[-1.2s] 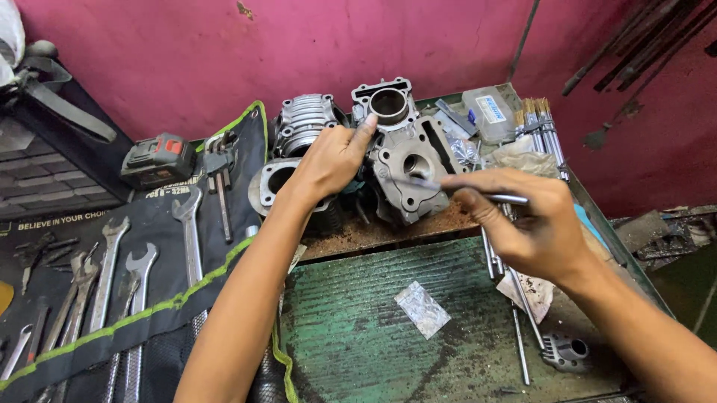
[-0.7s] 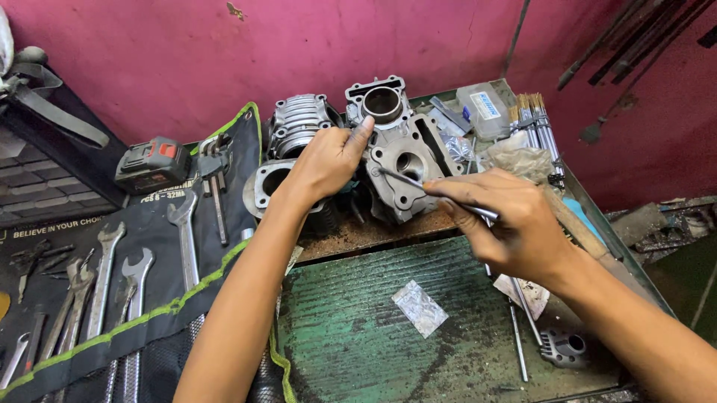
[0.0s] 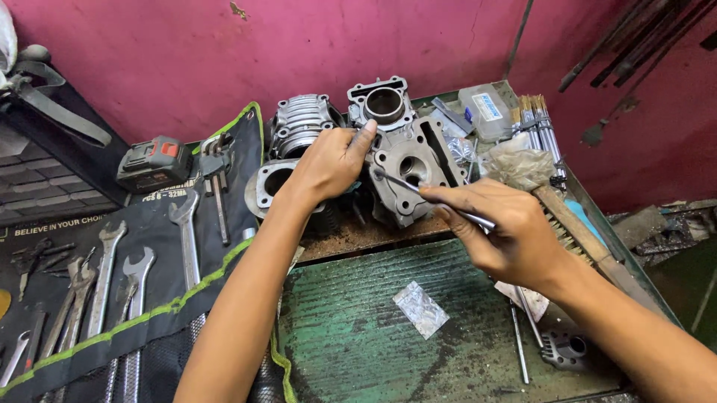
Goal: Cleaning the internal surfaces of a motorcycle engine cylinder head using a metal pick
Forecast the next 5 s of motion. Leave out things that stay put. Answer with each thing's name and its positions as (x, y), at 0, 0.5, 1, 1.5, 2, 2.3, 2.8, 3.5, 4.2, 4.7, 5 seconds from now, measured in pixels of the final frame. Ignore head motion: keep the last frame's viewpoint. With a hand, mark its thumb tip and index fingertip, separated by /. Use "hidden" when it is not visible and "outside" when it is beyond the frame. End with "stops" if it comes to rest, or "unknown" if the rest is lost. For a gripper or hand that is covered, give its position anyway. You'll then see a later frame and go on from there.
thin metal pick: (437, 199) (454, 192) (444, 192) (446, 207) (441, 194) (442, 199) (435, 203) (436, 203) (439, 203) (436, 199) (436, 198)
left hand: (375, 125)/(338, 158) (372, 123)/(337, 158) (376, 128)/(339, 157) (366, 136)/(340, 159) stops
right hand: (441, 217)/(423, 193) (454, 206)/(440, 187) (447, 209)/(430, 188) (447, 218)/(431, 203) (446, 212)/(427, 191) (448, 214)/(429, 194) (439, 220)/(421, 203) (442, 221)/(420, 201) (441, 221)/(423, 200) (440, 216)/(422, 195) (439, 216)/(420, 195)

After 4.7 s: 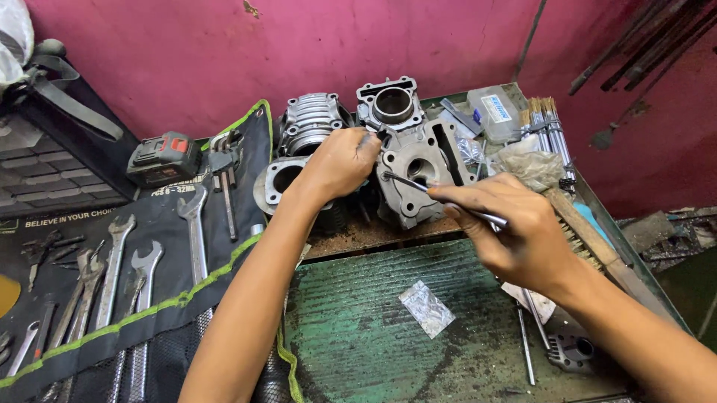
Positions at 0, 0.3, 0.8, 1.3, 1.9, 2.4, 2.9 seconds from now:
thin metal pick: (447, 198) (448, 197) (463, 206) (443, 201) (444, 201) (452, 194) (456, 207)

